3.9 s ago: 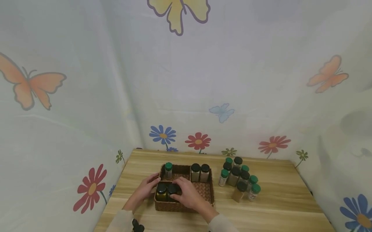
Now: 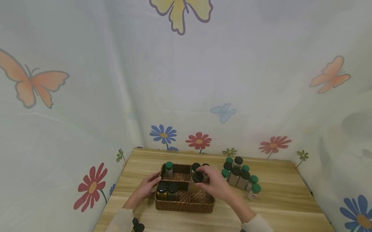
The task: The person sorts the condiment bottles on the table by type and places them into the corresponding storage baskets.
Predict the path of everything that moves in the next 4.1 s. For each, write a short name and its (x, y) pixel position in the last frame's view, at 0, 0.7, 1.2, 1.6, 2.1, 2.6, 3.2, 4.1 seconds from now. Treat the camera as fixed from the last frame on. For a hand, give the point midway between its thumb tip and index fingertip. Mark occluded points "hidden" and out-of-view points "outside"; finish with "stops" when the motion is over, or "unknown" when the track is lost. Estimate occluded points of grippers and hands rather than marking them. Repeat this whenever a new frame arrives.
black-lidded jar of brown spice: (196, 182) (185, 190) stops
right hand: (192, 176) (180, 184) (179, 186) (179, 187) (179, 187) (189, 182) (235, 179) (249, 186)

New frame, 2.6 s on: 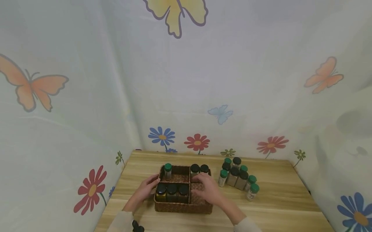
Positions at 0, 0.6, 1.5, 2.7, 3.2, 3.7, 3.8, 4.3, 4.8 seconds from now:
small green-capped shaker: (253, 191) (253, 191) (252, 191) (238, 193) (221, 183) (203, 173) (200, 172) (184, 171) (180, 170)
right hand: (188, 183) (234, 180) (248, 186) (233, 187) (216, 178) (200, 169) (197, 168) (181, 166) (176, 166)

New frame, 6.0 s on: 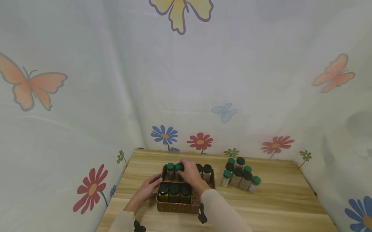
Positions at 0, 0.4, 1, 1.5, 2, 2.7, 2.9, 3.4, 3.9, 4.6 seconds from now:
small green-capped shaker: (226, 178) (226, 178) (226, 178) (225, 179) (225, 181) (225, 181) (224, 181) (213, 169) (191, 168) (188, 168)
right hand: (175, 166) (180, 164) (216, 170) (220, 172) (219, 175) (219, 175) (219, 174) (208, 164) (187, 163) (183, 162)

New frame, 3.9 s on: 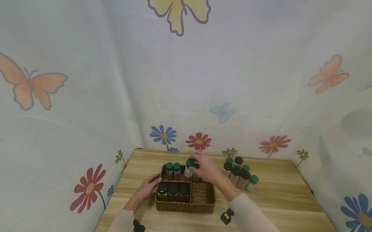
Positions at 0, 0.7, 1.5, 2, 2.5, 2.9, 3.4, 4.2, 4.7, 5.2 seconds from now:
black-lidded jar of grey spice: (235, 176) (235, 176) (235, 176) (235, 176) (235, 176) (235, 176) (234, 176) (234, 176) (233, 179) (231, 182)
right hand: (185, 163) (182, 162) (183, 165) (182, 166) (186, 164) (203, 163) (227, 167) (229, 170) (229, 173) (226, 177)

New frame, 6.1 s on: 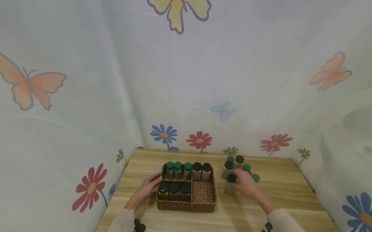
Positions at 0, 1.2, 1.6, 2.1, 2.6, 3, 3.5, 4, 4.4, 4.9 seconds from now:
black-lidded jar of grey spice: (230, 184) (201, 178) (198, 179) stops
right hand: (225, 177) (196, 172) (193, 173) (192, 174) (194, 174) (213, 170) (240, 169) (243, 172) (241, 173) (238, 173)

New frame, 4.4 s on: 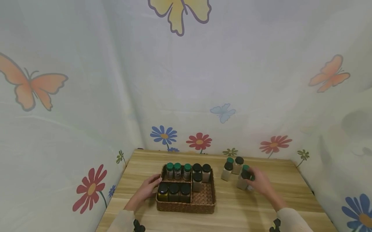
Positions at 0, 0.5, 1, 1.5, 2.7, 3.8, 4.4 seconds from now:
black-lidded jar of grey spice: (244, 180) (241, 181) (227, 175) (214, 176) (208, 183) stops
right hand: (241, 174) (237, 175) (224, 169) (211, 171) (204, 177) (224, 173) (249, 176)

